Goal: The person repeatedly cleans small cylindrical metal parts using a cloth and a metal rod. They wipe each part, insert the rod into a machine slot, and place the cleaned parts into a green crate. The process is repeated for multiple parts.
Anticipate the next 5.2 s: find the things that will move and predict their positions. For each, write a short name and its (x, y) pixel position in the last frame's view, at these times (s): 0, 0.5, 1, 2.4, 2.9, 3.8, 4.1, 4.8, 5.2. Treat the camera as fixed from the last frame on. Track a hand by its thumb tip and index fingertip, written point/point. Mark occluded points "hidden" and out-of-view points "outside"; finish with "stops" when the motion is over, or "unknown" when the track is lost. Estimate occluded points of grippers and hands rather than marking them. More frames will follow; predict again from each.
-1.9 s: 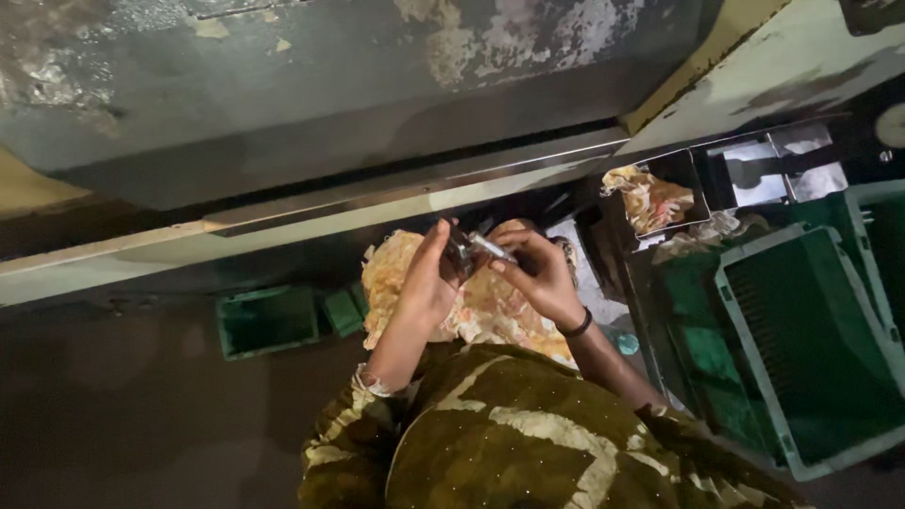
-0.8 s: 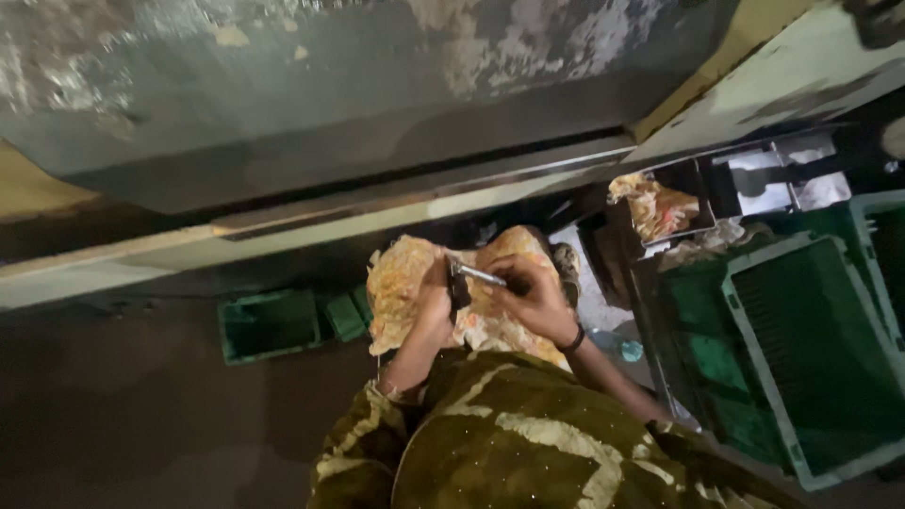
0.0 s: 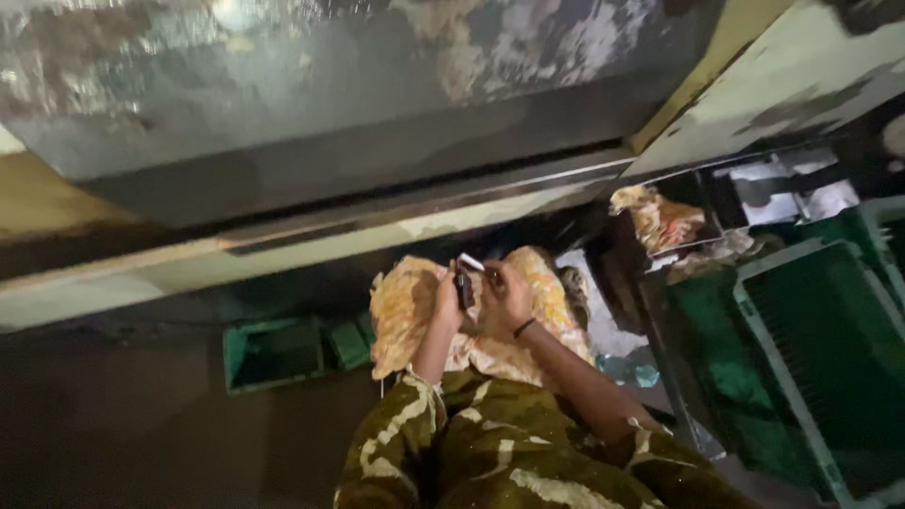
black metal snap gauge: (464, 290) (456, 300) (451, 297) (457, 299) (458, 302) (461, 305) (460, 304) (450, 294) (445, 295)
shiny cylindrical metal rod: (479, 267) (471, 273) (465, 276) (457, 276) (459, 278) (463, 287) stops
left hand: (451, 259)/(459, 280) (448, 271)/(456, 278) (438, 274)/(448, 276) (450, 271)/(460, 278) (452, 278)/(461, 273) (454, 271)/(462, 270) (451, 269)/(461, 273) (435, 271)/(439, 266) (428, 273)/(439, 271)
right hand: (484, 276)/(487, 262) (479, 282)/(481, 271) (472, 286)/(474, 272) (466, 282)/(465, 272) (460, 283)/(465, 275) (454, 296)/(472, 293) (457, 290)/(469, 286) (456, 291)/(470, 289) (465, 292)/(469, 286)

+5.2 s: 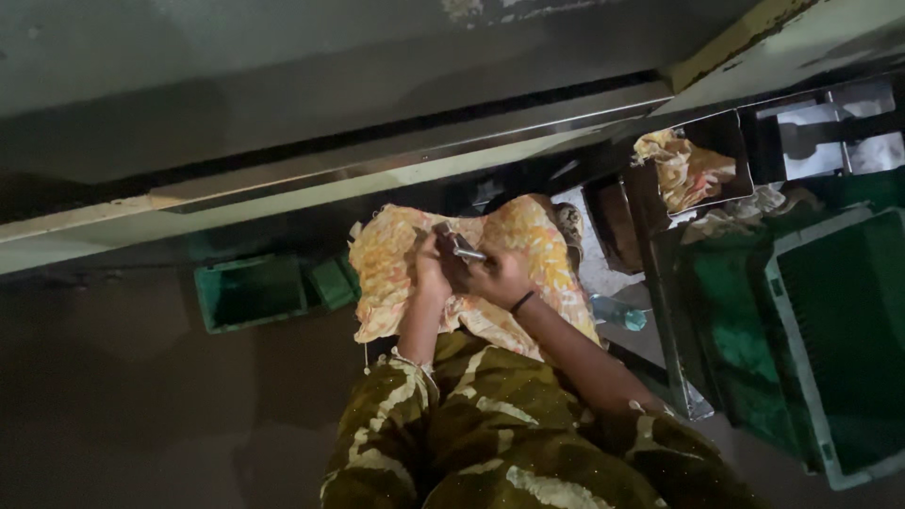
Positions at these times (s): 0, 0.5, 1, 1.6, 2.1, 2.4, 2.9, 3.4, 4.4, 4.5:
black metal snap gauge: (448, 256) (454, 259) (467, 270) (462, 265) (463, 264) (462, 263) (463, 264) (465, 263) (466, 269) (465, 271)
shiny cylindrical metal rod: (474, 254) (484, 249) (485, 245) (455, 244) (455, 246) (454, 247) (456, 245) (458, 246) (462, 254) (461, 255)
left hand: (431, 231)/(443, 230) (440, 236)/(444, 227) (460, 239)/(442, 242) (449, 231)/(463, 240) (453, 229)/(469, 237) (455, 226)/(469, 239) (459, 228)/(473, 233) (460, 226)/(472, 227) (468, 228)/(476, 231) (467, 229)/(474, 231)

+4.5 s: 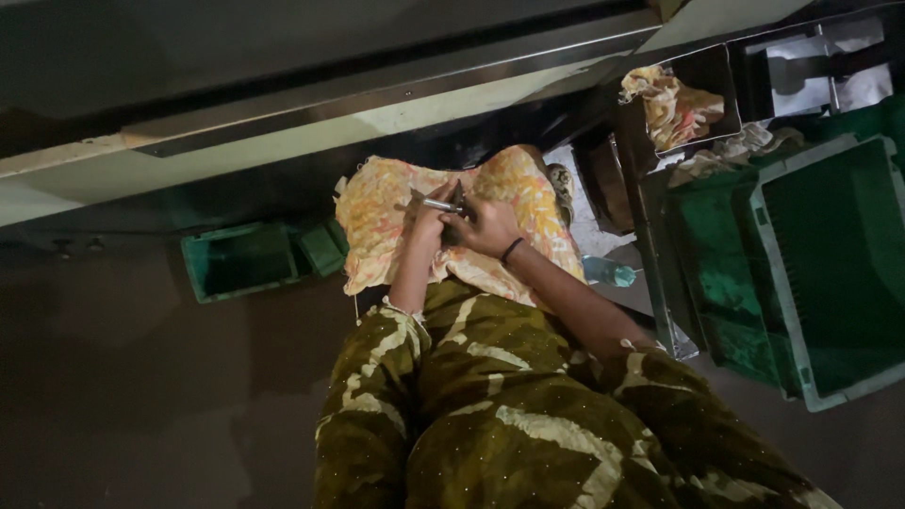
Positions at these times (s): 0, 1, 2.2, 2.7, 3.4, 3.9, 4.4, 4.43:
shiny cylindrical metal rod: (444, 206) (444, 207) (453, 196) (445, 197) (453, 190) stops
right hand: (444, 220)/(463, 209) (444, 220)/(462, 210) (450, 204)/(459, 193) (446, 212)/(458, 198) (451, 201)/(472, 191) (455, 201)/(470, 175) (457, 202)/(454, 186) (458, 202)/(454, 186)

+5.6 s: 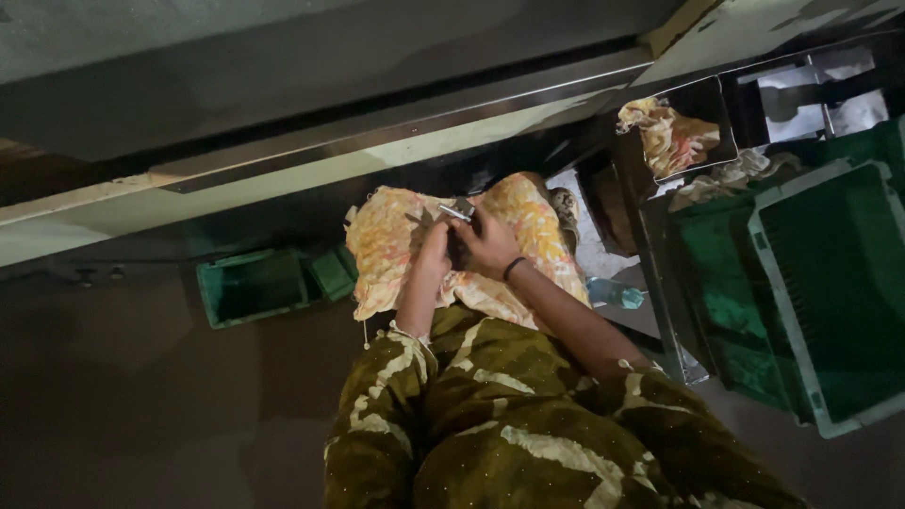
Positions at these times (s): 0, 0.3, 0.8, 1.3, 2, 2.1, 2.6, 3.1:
black metal snap gauge: (455, 243) (455, 244) (448, 249) (448, 239) (528, 236) (571, 243) (704, 300) (695, 291)
shiny cylindrical metal rod: (457, 213) (456, 218) (453, 236) (457, 219) (580, 241) (637, 251) (813, 274) hidden
left hand: (454, 218)/(460, 212) (454, 219)/(463, 218) (445, 210)/(447, 204) (439, 207)/(450, 206) (519, 191)/(539, 208) (563, 198)/(589, 216) (710, 245)/(745, 282) (706, 240)/(734, 272)
right hand: (453, 223)/(463, 208) (451, 228)/(464, 225) (452, 242)/(458, 236) (457, 225)/(463, 217) (572, 257)/(578, 239) (631, 269)/(639, 250) (815, 270)/(803, 267) (723, 267)/(727, 266)

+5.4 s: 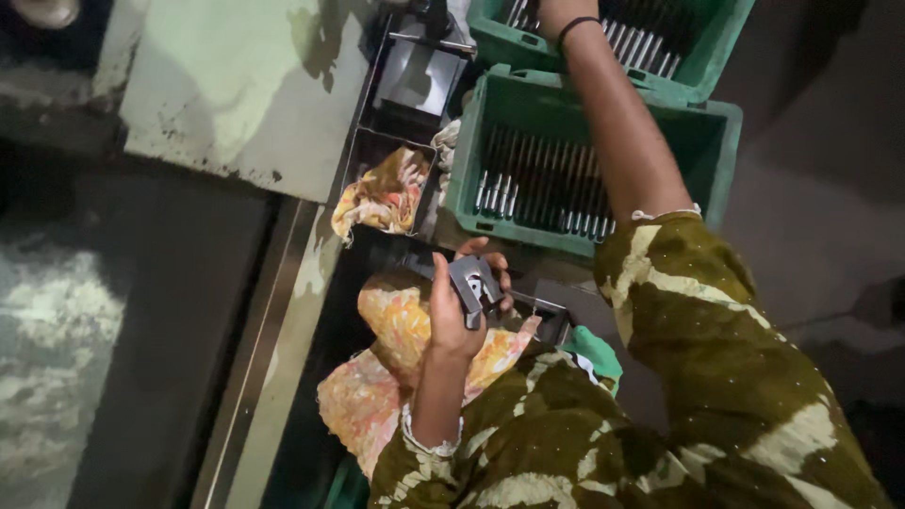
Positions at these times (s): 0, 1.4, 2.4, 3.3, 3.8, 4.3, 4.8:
black metal snap gauge: (475, 286) (392, 380) (401, 366) (395, 368) stops
left hand: (433, 254)/(482, 243) (353, 369)/(360, 367) (373, 358)/(377, 351) (365, 360)/(369, 353) (372, 360)/(373, 352) (363, 365)/(371, 355) (366, 368)/(373, 359)
right hand: outside (379, 332)/(392, 345) (367, 335)/(380, 349) (371, 340)/(387, 346) stops

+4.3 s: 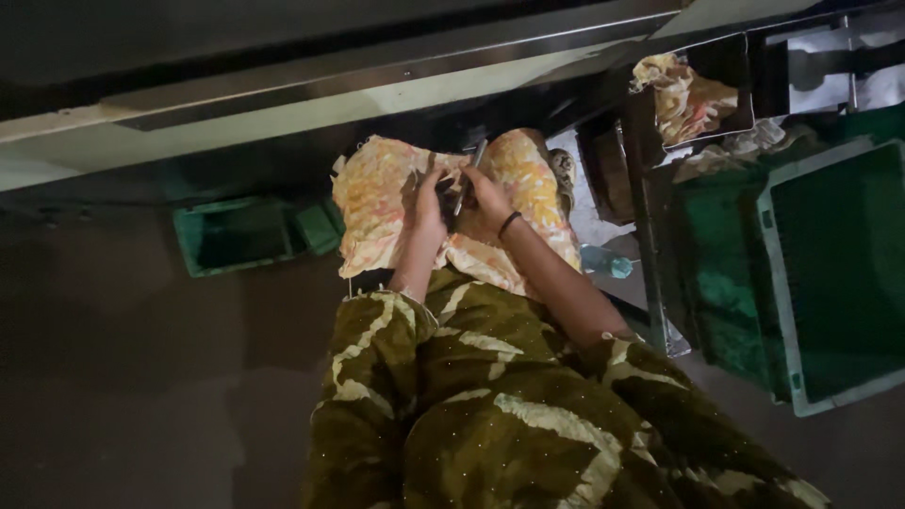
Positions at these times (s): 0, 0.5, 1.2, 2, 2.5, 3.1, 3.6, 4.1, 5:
shiny cylindrical metal rod: (470, 177) (473, 178) (472, 176) (477, 173) (478, 170) (480, 170) (476, 167) (450, 177) (475, 180)
right hand: (466, 165)/(465, 177) (468, 166)/(465, 179) (468, 164)/(467, 178) (471, 161)/(469, 177) (472, 161)/(469, 177) (477, 158)/(474, 175) (468, 168)/(467, 154) (454, 192)/(443, 166) (460, 182)/(461, 167)

